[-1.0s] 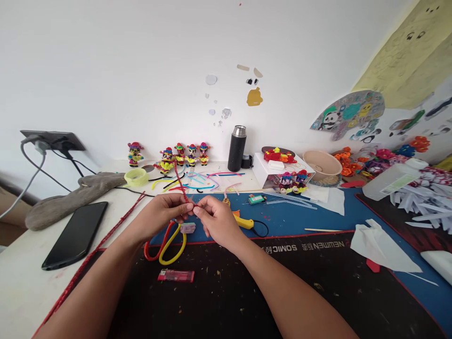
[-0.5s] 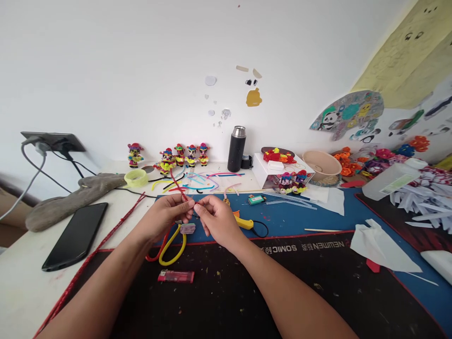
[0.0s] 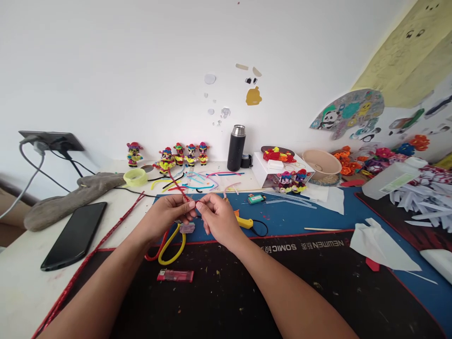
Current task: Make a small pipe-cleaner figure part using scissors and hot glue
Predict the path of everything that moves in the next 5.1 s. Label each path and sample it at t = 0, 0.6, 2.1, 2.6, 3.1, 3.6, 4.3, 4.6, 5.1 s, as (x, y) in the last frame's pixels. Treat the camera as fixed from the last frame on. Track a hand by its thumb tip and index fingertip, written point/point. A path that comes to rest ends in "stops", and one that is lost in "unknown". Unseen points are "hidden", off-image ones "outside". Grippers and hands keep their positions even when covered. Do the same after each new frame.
red pipe cleaner: (179, 188) (176, 189) (182, 187) (181, 187) (189, 189) (184, 187) (186, 189) (186, 190) (177, 186)
left hand: (201, 203)/(195, 212) (195, 204)/(190, 213) (201, 201)/(193, 211) (194, 201)/(187, 213) (191, 210)/(183, 219) (200, 201)/(193, 208) (193, 208)/(186, 216) (194, 210)/(186, 216) (195, 196)/(189, 202)
right hand: (197, 204)/(200, 208) (194, 206)/(196, 210) (197, 203)/(200, 210) (193, 206)/(196, 212) (190, 215)/(193, 218) (196, 203)/(200, 209) (192, 211)/(195, 215) (192, 211)/(195, 215) (194, 203)/(197, 208)

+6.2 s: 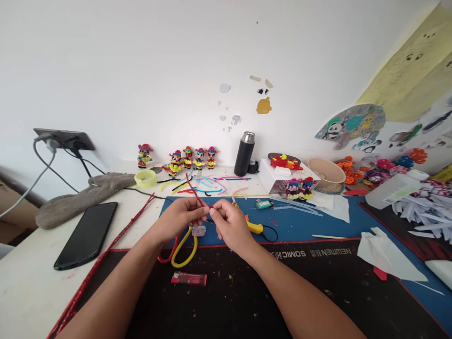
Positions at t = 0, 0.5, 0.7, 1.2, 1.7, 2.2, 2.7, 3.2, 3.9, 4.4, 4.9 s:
red pipe cleaner: (195, 192) (193, 192) (194, 191) (193, 194) (193, 194) (195, 195) (198, 191) (202, 189) (207, 188) stops
right hand: (210, 208)/(213, 216) (211, 206)/(214, 211) (211, 207)/(215, 212) (211, 208)/(214, 212) (213, 203)/(214, 209) (216, 199)/(219, 206) (214, 201)/(216, 207) (215, 199)/(215, 207) (212, 202)/(215, 209) (211, 203)/(213, 208) (211, 210)/(213, 212)

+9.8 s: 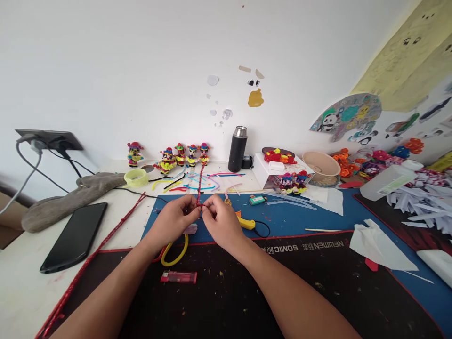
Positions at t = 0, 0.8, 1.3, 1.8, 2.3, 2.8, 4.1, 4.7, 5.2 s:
red pipe cleaner: (199, 186) (195, 186) (194, 187) (197, 186) (195, 185) (180, 193) (187, 190) stops

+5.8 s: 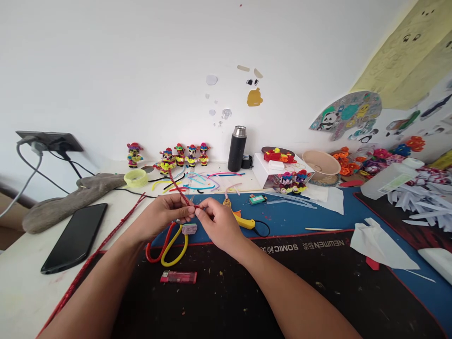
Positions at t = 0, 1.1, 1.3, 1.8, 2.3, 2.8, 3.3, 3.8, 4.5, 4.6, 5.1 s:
red pipe cleaner: (179, 190) (180, 192) (180, 193) (181, 194) (181, 197) (181, 198) (180, 198) (181, 198) (182, 199) (182, 199) (179, 198)

